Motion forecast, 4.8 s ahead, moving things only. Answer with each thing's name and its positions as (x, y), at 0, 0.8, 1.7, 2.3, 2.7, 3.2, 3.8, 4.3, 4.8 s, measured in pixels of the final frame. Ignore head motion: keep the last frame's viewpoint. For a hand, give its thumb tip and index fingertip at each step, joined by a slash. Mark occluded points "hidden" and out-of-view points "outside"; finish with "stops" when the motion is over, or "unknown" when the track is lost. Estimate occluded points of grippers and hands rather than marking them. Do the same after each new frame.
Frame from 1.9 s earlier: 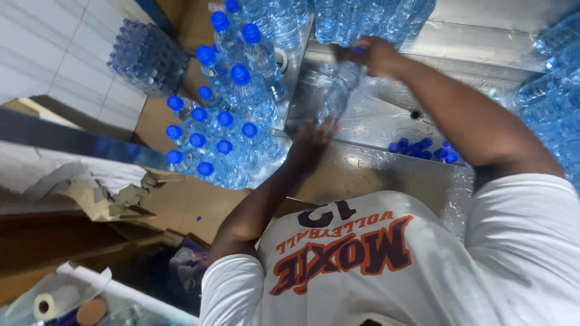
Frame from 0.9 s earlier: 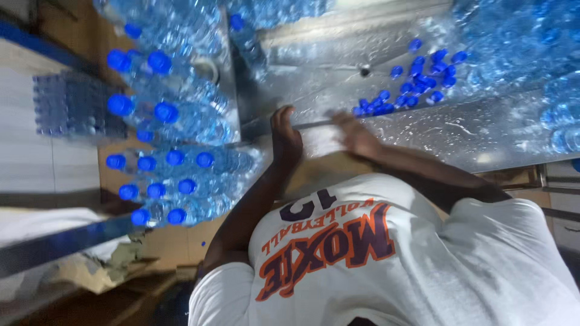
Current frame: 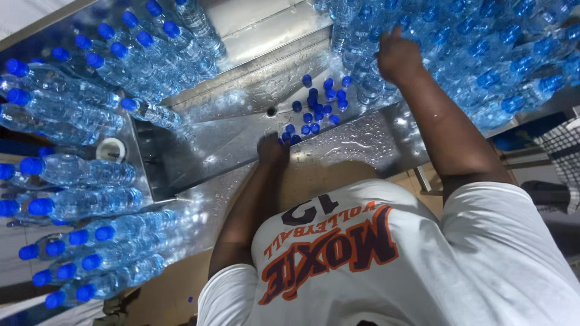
clear water bottle with blue cap: (373, 72) (285, 129) (212, 147) (205, 143) (176, 129) (156, 128) stops
clear water bottle with blue cap: hidden hidden hidden hidden hidden hidden (357, 77) (284, 126) (253, 156)
blue bottle cap: hidden hidden (227, 119) (180, 140) (152, 120) (126, 117) stops
left hand: (289, 138)/(281, 138) (252, 144)/(247, 137) (178, 165)/(187, 165) (222, 137)/(207, 135) (195, 131)/(168, 131) (189, 130)/(164, 136) (241, 135)/(237, 133) (246, 128)/(247, 130) (228, 159)/(228, 160)
right hand: (375, 54)/(385, 37) (311, 86)/(298, 92) (240, 104)/(247, 107) (212, 124)/(223, 123) (285, 130)/(280, 133) (369, 25)/(374, 16) (353, 63)/(358, 60) (314, 89)/(300, 90) (274, 113)/(272, 118)

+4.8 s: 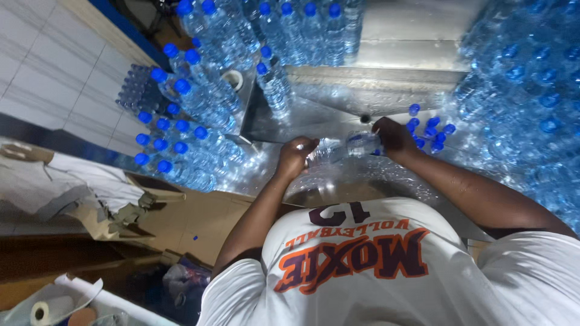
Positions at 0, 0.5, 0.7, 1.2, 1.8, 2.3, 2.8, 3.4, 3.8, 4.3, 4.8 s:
clear water bottle with blue cap: (344, 148) (313, 121) (288, 119) (265, 104) (266, 98) stops
clear water bottle with blue cap: hidden hidden hidden hidden hidden (472, 106) (385, 141) (331, 152) (311, 132) (260, 119) (259, 115)
left hand: (317, 140)/(316, 141) (305, 147)/(296, 121) (304, 135)/(296, 115) (282, 115)/(253, 104) (299, 117)/(276, 113) (356, 118)/(346, 122) (350, 128)/(350, 132) (299, 142)/(302, 142) (289, 143)/(280, 130) (280, 142)/(282, 135) (300, 134)/(298, 129)
right hand: (380, 124)/(375, 128) (349, 102)/(353, 112) (287, 109)/(302, 104) (337, 148)/(336, 144) (487, 62)/(502, 56) (478, 81)/(485, 85) (427, 130)/(420, 122) (365, 147)/(368, 134) (342, 109)/(345, 125) (246, 112)/(251, 95) (365, 132)/(371, 125)

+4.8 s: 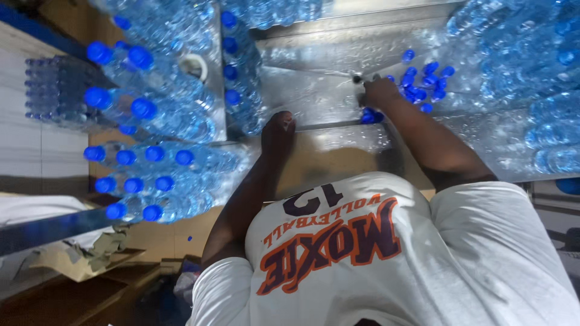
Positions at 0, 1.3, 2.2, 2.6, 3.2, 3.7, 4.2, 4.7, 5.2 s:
clear water bottle with blue cap: hidden (455, 112) (422, 137) (437, 135) (415, 135) (450, 112) outside outside (435, 100)
left hand: (296, 121)/(291, 115) (413, 125)/(394, 88) (392, 138)/(371, 115) (402, 140)/(376, 113) (383, 129)/(365, 113) (388, 107)/(366, 86) outside outside (368, 82)/(359, 76)
right hand: (361, 98)/(364, 88) (406, 99)/(407, 85) (348, 115)/(350, 107) (352, 114)/(354, 105) (348, 124)/(352, 117) (368, 70)/(372, 68) unknown

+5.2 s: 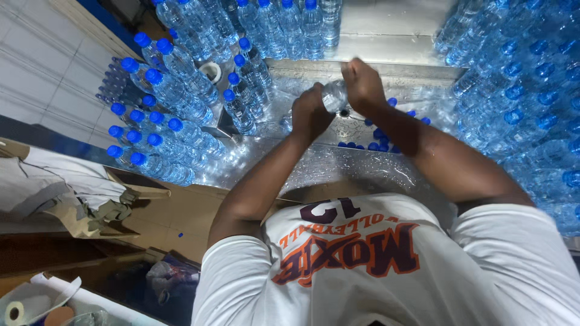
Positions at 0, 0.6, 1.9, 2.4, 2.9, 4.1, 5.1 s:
clear water bottle with blue cap: (333, 96) (343, 130) (274, 59) stops
left hand: (333, 103)/(327, 97) (332, 145)/(334, 122) (283, 147)/(281, 131) (288, 144)/(290, 130) (337, 153)/(340, 136) (342, 138)/(339, 129) (286, 136)/(287, 139)
right hand: (342, 62)/(346, 76) (354, 119)/(364, 118) (275, 78)/(291, 60) (321, 123)/(328, 114) (377, 144)/(382, 141) (444, 34)/(445, 21) (348, 126)/(347, 121)

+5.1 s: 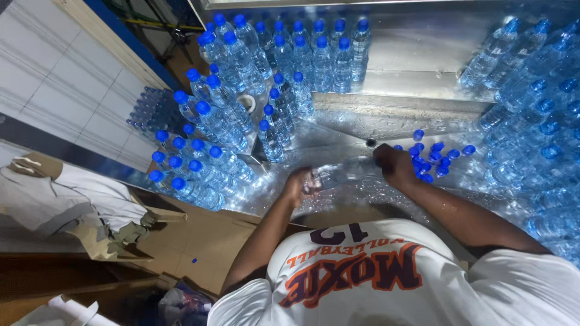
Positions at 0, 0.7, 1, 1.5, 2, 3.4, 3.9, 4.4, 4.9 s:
clear water bottle with blue cap: (344, 172) (302, 116) (305, 107) (299, 108) stops
clear water bottle with blue cap: hidden hidden hidden hidden (477, 70) (339, 170) (315, 139) (294, 126) (294, 126)
left hand: (312, 166)/(313, 169) (319, 149)/(312, 136) (332, 138)/(319, 118) (343, 147)/(330, 134) (344, 163)/(334, 154) (307, 162)/(308, 161) (302, 165)/(290, 146) (305, 170)/(306, 161) (327, 167)/(328, 158)
right hand: (374, 158)/(373, 153) (311, 104)/(317, 100) (312, 107)/(319, 92) (417, 136)/(419, 131) (479, 41)/(501, 28) (371, 164)/(373, 155) (337, 121)/(340, 125) (312, 125)/(314, 115) (378, 153)/(384, 146)

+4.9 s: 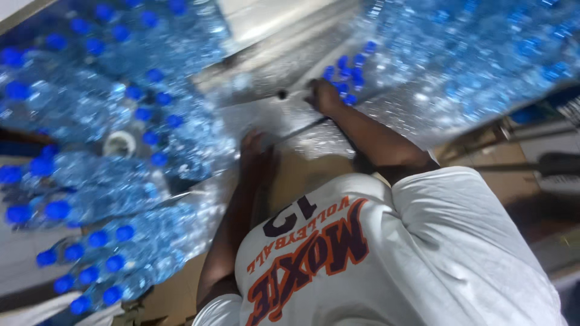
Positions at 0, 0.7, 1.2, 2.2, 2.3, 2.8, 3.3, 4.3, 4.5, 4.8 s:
clear water bottle with blue cap: hidden hidden hidden (283, 132) (280, 141) (283, 152) (282, 159) (214, 157) stops
blue bottle cap: hidden (450, 32) (401, 55) (308, 99) (302, 108) (304, 127) (266, 135) (192, 150) stops
left hand: (273, 149)/(268, 141) (347, 116)/(341, 105) (333, 122)/(326, 112) (251, 157)/(254, 157) (248, 163)/(251, 160) (244, 171)/(248, 167) (244, 171)/(253, 172) (228, 186)/(224, 181) (244, 168)/(241, 164) (267, 150)/(263, 144)
right hand: (307, 97)/(308, 87) (427, 15)/(423, 21) outside (312, 91)/(302, 83) (299, 93)/(302, 89) (303, 123)/(294, 113) (306, 128)/(306, 113) (256, 211)/(241, 191) (288, 186)/(280, 165) (328, 100)/(327, 92)

